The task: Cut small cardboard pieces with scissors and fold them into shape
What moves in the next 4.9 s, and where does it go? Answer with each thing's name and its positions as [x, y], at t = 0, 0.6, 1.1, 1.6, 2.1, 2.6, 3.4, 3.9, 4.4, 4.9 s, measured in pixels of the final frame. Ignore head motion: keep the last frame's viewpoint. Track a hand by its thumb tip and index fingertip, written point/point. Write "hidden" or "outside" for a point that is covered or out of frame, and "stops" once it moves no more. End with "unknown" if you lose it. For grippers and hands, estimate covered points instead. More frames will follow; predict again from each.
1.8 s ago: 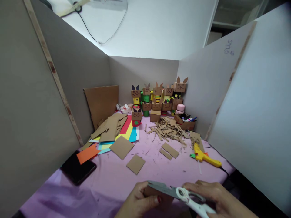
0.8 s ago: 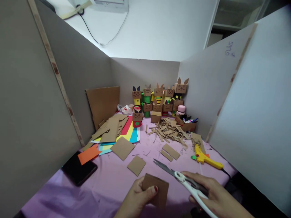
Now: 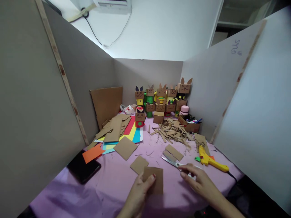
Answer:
small trimmed cardboard square: [154, 180] [139, 165] [137, 155] [141, 153] [141, 152] [137, 150] [132, 150] [121, 155] [137, 154] [135, 152]
small trimmed cardboard square: hidden hidden hidden hidden hidden [148, 150] [162, 145] [161, 146] [153, 146] [148, 154]
left hand: [156, 175]/[156, 172] [143, 163]/[143, 160] [139, 150]/[139, 150] [140, 151]/[137, 148] [138, 149]/[136, 151] [134, 149]/[131, 151] [130, 148]/[130, 148] [130, 156]/[130, 150] [133, 149]/[132, 150] [132, 148]/[131, 148]
right hand: [181, 174]/[176, 170] [153, 169]/[153, 174] [140, 154]/[144, 158] [146, 149]/[148, 154] [147, 148]/[146, 153] [151, 145]/[150, 151] [156, 148]/[155, 149] [155, 150]/[153, 148] [154, 146]/[155, 150] [154, 145]/[155, 148]

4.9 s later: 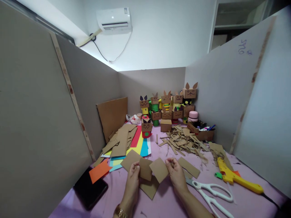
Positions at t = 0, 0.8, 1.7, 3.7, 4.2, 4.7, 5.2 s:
small trimmed cardboard square: [145, 169] [142, 168] [152, 185] [152, 185] [155, 182] [144, 162] [135, 151]
small trimmed cardboard square: [159, 170] [159, 169] [152, 169] [159, 168] [167, 164] [171, 161] [169, 161]
large cardboard square: [130, 160] [130, 160] [130, 160] [144, 157] [159, 153] [165, 149] [162, 151]
medium cardboard square: [150, 188] [150, 188] [150, 188] [150, 188] [158, 193] [146, 172] [138, 154]
left hand: [141, 164]/[141, 164] [136, 165]/[133, 160] [147, 170]/[145, 165] [138, 165]/[134, 158] [158, 184]/[150, 178] [142, 156]/[143, 160] [133, 141]/[130, 138]
right hand: [165, 160]/[166, 162] [167, 161]/[167, 161] [159, 171]/[155, 170] [162, 162]/[163, 165] [168, 158]/[168, 157] stops

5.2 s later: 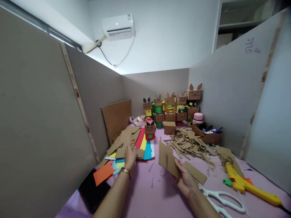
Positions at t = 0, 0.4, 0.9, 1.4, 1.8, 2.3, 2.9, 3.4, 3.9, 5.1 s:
small trimmed cardboard square: [173, 165] [164, 170] [159, 165] [161, 173] [162, 178] [162, 171] [162, 170] [161, 169] hidden hidden
large cardboard square: [165, 155] [158, 159] [150, 158] [155, 162] [155, 161] [155, 160] [156, 158] [153, 159] [144, 158] [147, 157]
cardboard rectangle: [196, 173] [196, 173] [191, 168] [182, 159] [132, 148] [132, 148] [132, 148] [132, 148] hidden hidden
narrow cardboard strip: [189, 177] [189, 177] [189, 177] [189, 177] [187, 175] [187, 173] [188, 154] stops
left hand: [136, 143]/[133, 140] [160, 167]/[156, 158] [154, 164]/[150, 156] [157, 169]/[154, 160] [157, 172]/[155, 162] [157, 167]/[154, 158] [157, 167]/[155, 160] [155, 166]/[153, 159] [144, 163]/[143, 159] [147, 162]/[145, 155]
right hand: [174, 160]/[173, 159] [167, 164]/[167, 163] [196, 175]/[198, 169] [175, 158]/[178, 160] [143, 152]/[142, 151] [194, 171]/[196, 172] [186, 147]/[183, 145] unknown

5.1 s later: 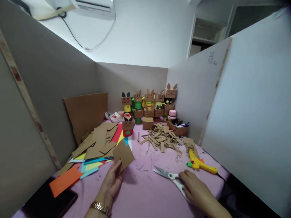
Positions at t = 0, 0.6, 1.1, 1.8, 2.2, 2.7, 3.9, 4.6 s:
white-handled scissors: [174, 177] [169, 154] [172, 154] stops
small trimmed cardboard square: hidden [134, 161] [149, 175] [149, 170] [149, 170] [151, 169] hidden hidden
large cardboard square: [123, 156] [127, 154] [146, 164] [147, 163] [146, 164] [150, 162] [155, 169] [140, 162]
left hand: [122, 161]/[121, 154] [130, 163]/[128, 156] [145, 172]/[145, 162] [145, 175]/[145, 164] [145, 175]/[146, 167] [147, 175]/[147, 170] [147, 177]/[151, 174] [140, 165]/[143, 161]
right hand: [186, 185]/[177, 178] [176, 161]/[171, 155] [152, 171]/[150, 174] [156, 171]/[150, 165] [157, 171]/[151, 166] [155, 170]/[152, 166] [161, 167]/[157, 163] [158, 165]/[155, 168]

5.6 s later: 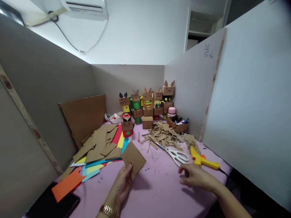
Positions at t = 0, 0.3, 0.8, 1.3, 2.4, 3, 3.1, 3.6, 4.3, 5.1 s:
large cardboard square: [133, 159] [133, 159] [132, 160] [130, 159] [147, 169] [147, 170] [147, 169] [155, 174] [156, 185] [151, 186]
small green paper scrap: hidden hidden [176, 158] [137, 143] stops
left hand: [135, 163]/[134, 160] [134, 163]/[134, 160] [134, 163]/[134, 161] [131, 162]/[131, 159] [147, 174]/[148, 170] [148, 176]/[148, 171] [147, 175]/[148, 169] [149, 175]/[150, 182] [151, 186]/[151, 191] [140, 184]/[139, 178]
right hand: [178, 178]/[178, 175] [180, 155]/[175, 154] [180, 159]/[176, 158] [149, 157]/[146, 154] [162, 178]/[155, 176] [159, 179]/[153, 179] [158, 178]/[153, 179] [165, 167]/[163, 170] [154, 194]/[148, 187] [152, 194]/[148, 184]

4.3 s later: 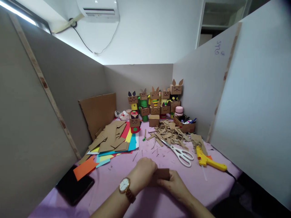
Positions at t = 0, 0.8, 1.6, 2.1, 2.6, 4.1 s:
large cardboard square: [159, 176] [154, 177] stops
left hand: [154, 177]/[154, 180] [145, 174]/[144, 170] [145, 177]/[144, 172] [145, 176]/[145, 172] stops
right hand: [156, 183]/[151, 176] [155, 184]/[151, 175] [158, 184]/[156, 182] [158, 183]/[158, 184] [158, 183]/[157, 183] [156, 184]/[150, 176]

